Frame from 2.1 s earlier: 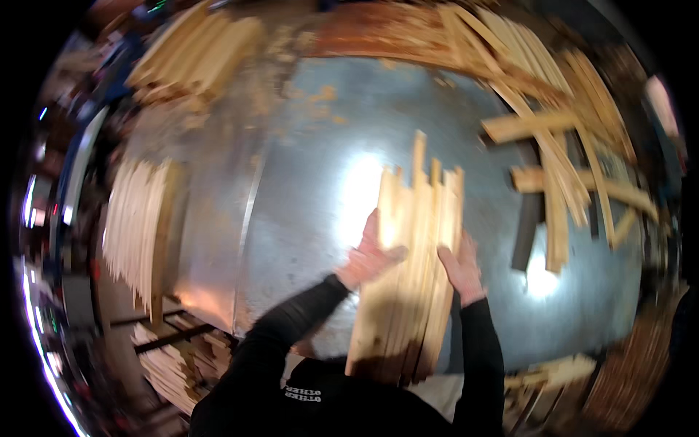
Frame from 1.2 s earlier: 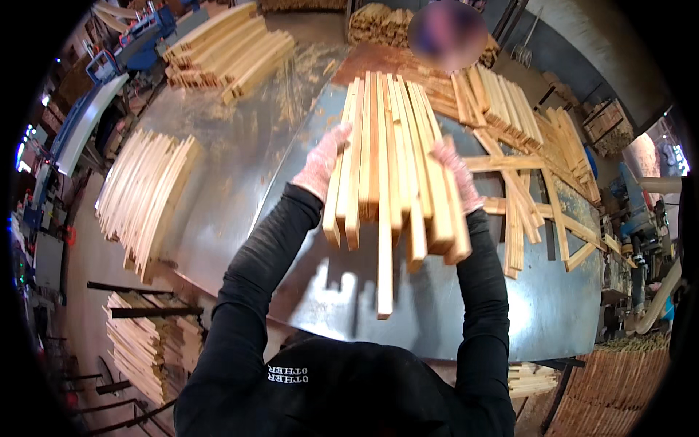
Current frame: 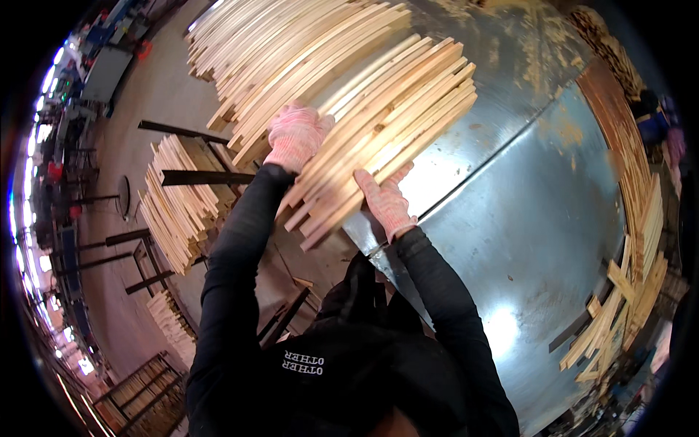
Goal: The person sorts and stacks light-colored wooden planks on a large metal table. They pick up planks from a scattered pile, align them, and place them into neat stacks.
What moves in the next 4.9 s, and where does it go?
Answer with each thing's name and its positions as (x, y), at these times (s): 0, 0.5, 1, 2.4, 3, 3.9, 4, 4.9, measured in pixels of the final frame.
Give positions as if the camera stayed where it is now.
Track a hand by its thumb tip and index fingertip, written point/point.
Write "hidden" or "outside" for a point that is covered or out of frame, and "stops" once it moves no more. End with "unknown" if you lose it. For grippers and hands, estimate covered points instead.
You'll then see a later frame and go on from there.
large bundle of wooden planks: (377, 131) (364, 129) (362, 144) (366, 106) stops
flat honey-colored plank: hidden hidden hidden hidden hidden (611, 296) (602, 298) (556, 305)
small bunch of wooden planks: hidden hidden hidden hidden (596, 351) (590, 327) (587, 330) (591, 322)
left hand: (331, 119)/(311, 119) (377, 216)/(354, 175) (313, 227)/(303, 200) (193, 219)/(186, 208) (543, 307)/(554, 283) (584, 315)/(580, 299) (574, 323)/(568, 310) (539, 322)/(530, 316)
right hand: (357, 173)/(414, 171) (387, 169)/(392, 156) (373, 162)/(380, 150) (355, 238)/(368, 225) (556, 361)/(567, 364) (563, 344)/(574, 345) (550, 354)/(562, 354) (562, 345)/(582, 342)

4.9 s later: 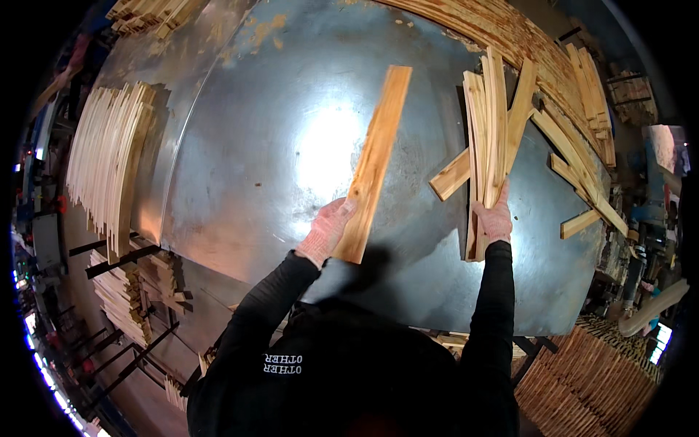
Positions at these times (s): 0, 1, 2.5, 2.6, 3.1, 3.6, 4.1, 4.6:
flat honey-colored plank: (374, 164) (443, 185) (362, 170) (357, 184) (373, 178) (346, 116) (285, 142) (301, 151)
small bunch of wooden planks: (486, 147) (474, 161) (402, 167) (395, 170) (410, 178) (364, 143) (300, 147) (313, 157)
knotty wooden plank: (467, 164) (467, 164) (467, 164) (467, 164) (467, 164) (467, 164) (467, 164) (481, 128)
smooth golden plank: (520, 115) (520, 115) (520, 115) (520, 115) (520, 115) (520, 115) (515, 101) (487, 124)
reddish-tipped wooden plank: (506, 157) (506, 157) (506, 157) (506, 157) (506, 157) (506, 157) (506, 157) (514, 115)
left hand: (351, 199)/(354, 201) (420, 236)/(417, 237) (357, 222)/(351, 217) (364, 226)/(359, 215) (370, 215)/(381, 215) (339, 212)/(319, 181) (272, 231)/(246, 195) (450, 175)/(451, 145)
right hand: (474, 204)/(508, 180) (447, 215)/(430, 209) (386, 195)/(392, 182) (373, 198)/(392, 179) (393, 251)/(419, 227) (327, 259)/(341, 218) (489, 141)/(514, 141) (469, 197)/(498, 177)

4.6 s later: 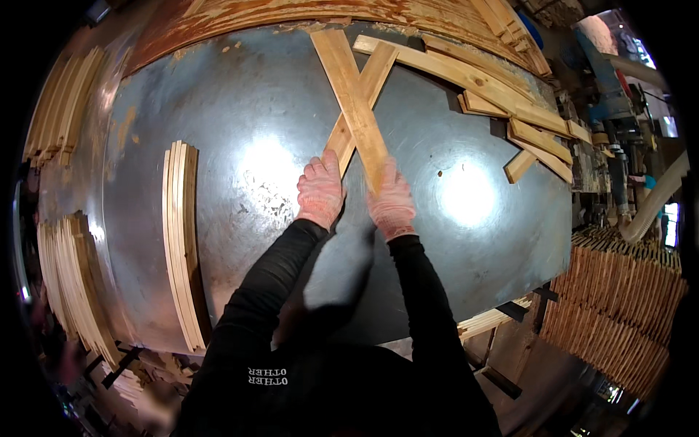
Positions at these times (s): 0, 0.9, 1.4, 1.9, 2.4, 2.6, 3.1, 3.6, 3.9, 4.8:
knotty wooden plank: (355, 113) (196, 223) (200, 229) (200, 229) hidden hidden hidden hidden hidden hidden
smooth golden plank: (354, 107) (413, 145) (277, 199) (243, 208) (214, 227) (122, 217) (136, 230) stops
reddish-tipped wooden plank: (344, 93) (338, 141) (338, 141) (338, 141) (338, 141) (338, 141) (338, 141) (328, 187) (394, 294) (479, 328)
pale wooden plank: (448, 68) (448, 68) (448, 68) (384, 55) (395, 58) (380, 73) (208, 245) (198, 234) stops
left hand: (336, 183)/(322, 152) (207, 298)/(177, 288) (286, 279)/(269, 251) (259, 252)/(282, 248) (267, 320)/(266, 293) (164, 307)/(162, 304) (161, 298)/(141, 290) (275, 274)/(260, 235) (366, 287)/(389, 253) (404, 286)/(412, 259)
right hand: (372, 194)/(397, 157) (412, 211)/(403, 195) (315, 259)/(312, 248) (447, 100)/(459, 71) (451, 113)/(458, 107) (391, 189)/(400, 190) (233, 308)/(237, 291) (349, 266)/(374, 237) (456, 336)/(455, 313) (455, 331)/(456, 330)

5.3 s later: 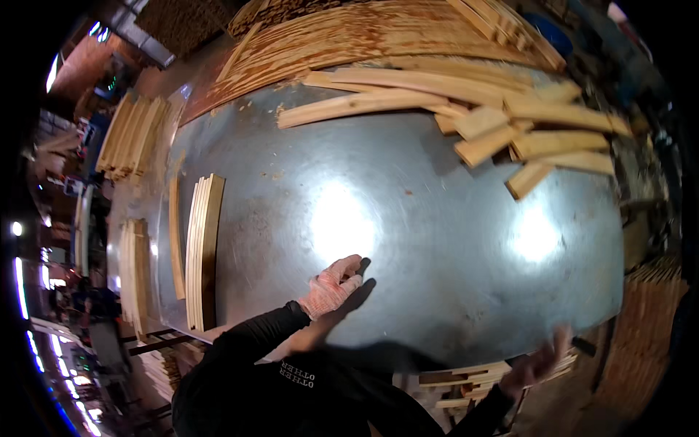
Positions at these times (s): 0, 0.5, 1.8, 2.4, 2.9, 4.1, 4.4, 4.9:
light wooden plank: (421, 83) (382, 66) (223, 267) (223, 267) hidden hidden hidden hidden
pale plank with knots: (363, 105) (363, 105) (305, 177) (177, 255) stops
tan wooden plank: (366, 83) (366, 83) (298, 210) (257, 258) (213, 249) (213, 249) (213, 249) hidden
light wooden plank: hidden hidden hidden hidden hidden (342, 160) (301, 220) (294, 236)
smooth wooden plank: hidden hidden hidden hidden hidden (312, 134) (311, 181) (324, 212)
left hand: (358, 282)/(357, 263) (307, 241)/(306, 225) (278, 298)/(273, 274) (181, 307)/(185, 301) (210, 290)/(192, 273) (322, 232)/(321, 225) (281, 228)/(311, 225) (278, 242)/(288, 240)
right hand: (540, 340)/(558, 329) (432, 128)/(443, 109) (287, 225)/(300, 224) (261, 310)/(278, 295) (244, 294)/(252, 273) (329, 153)/(338, 134) (313, 187)/(309, 193) (320, 223)/(322, 231)

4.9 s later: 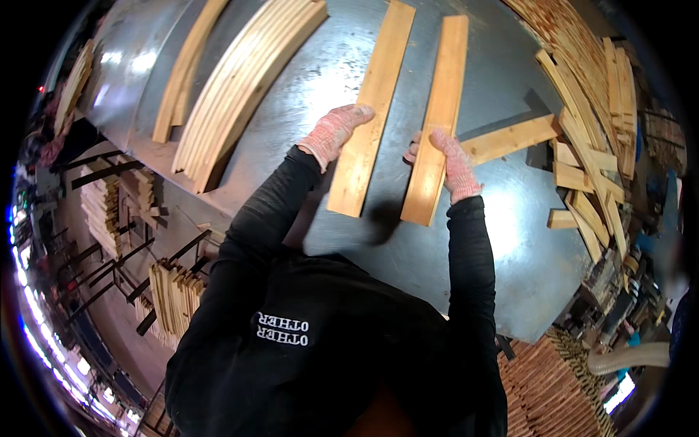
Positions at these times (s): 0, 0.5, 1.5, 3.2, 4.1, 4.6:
light wooden plank: (371, 109) (265, 93) (274, 101) hidden hidden hidden
smooth wooden plank: (439, 120) (399, 115) (148, 79) (141, 90) stops
pale smooth plank: hidden hidden hidden outside (404, 39) (425, 92)
brownish knotty plank: hidden hidden hidden (378, 23) (457, 71) (367, 117)
left hand: (370, 112)/(373, 113) (255, 126)/(242, 98) (134, 126)/(125, 125) (139, 112)/(120, 105) (322, 104)/(313, 76) (365, 118)/(370, 127)
right hand: (434, 130)/(420, 132) (388, 132)/(383, 132) (320, 4)/outside (280, 45)/(310, 21) (371, 120)/(422, 114) (402, 173)/(377, 149)

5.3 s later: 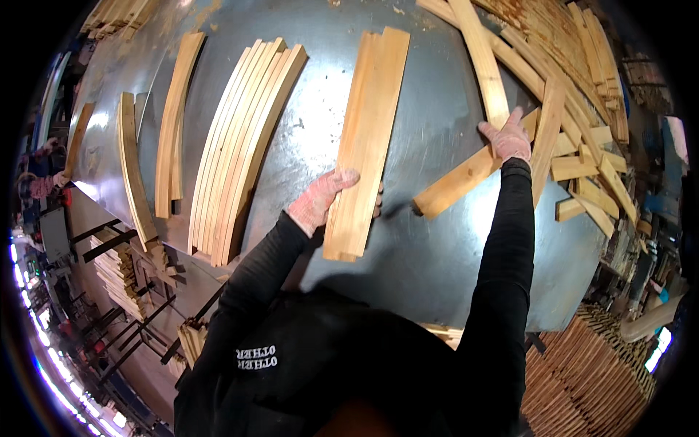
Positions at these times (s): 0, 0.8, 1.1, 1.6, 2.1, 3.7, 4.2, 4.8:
pale smooth plank: (371, 142) (364, 148) (326, 137) (274, 104) (172, 120) (162, 113) (162, 113) (172, 106)
brownish knotty plank: (349, 142) (260, 138) (251, 162) hidden hidden hidden hidden hidden
cream-colored plank: (484, 60) (402, 115) (362, 115) (285, 105) (175, 113) (164, 101) hidden hidden
light tan plank: hidden hidden hidden outside outside (181, 76) (180, 109) (200, 106)
pinkish wooden plank: hidden hidden hidden hidden hidden (515, 92) (386, 132) (351, 150)
left hand: (355, 173)/(376, 177) (245, 198)/(216, 178) (331, 220)/(339, 200) (274, 229)/(275, 188) (165, 186)/(159, 182) (184, 145)/(177, 135) (187, 161)/(164, 155) (194, 158)/(171, 145)
right hand: (487, 121)/(520, 106) (366, 205)/(376, 183) (352, 186)/(348, 176) (430, 65)/(435, 47) outside (552, 19)/(519, 5) (381, 110)/(374, 112) (355, 127)/(368, 127)

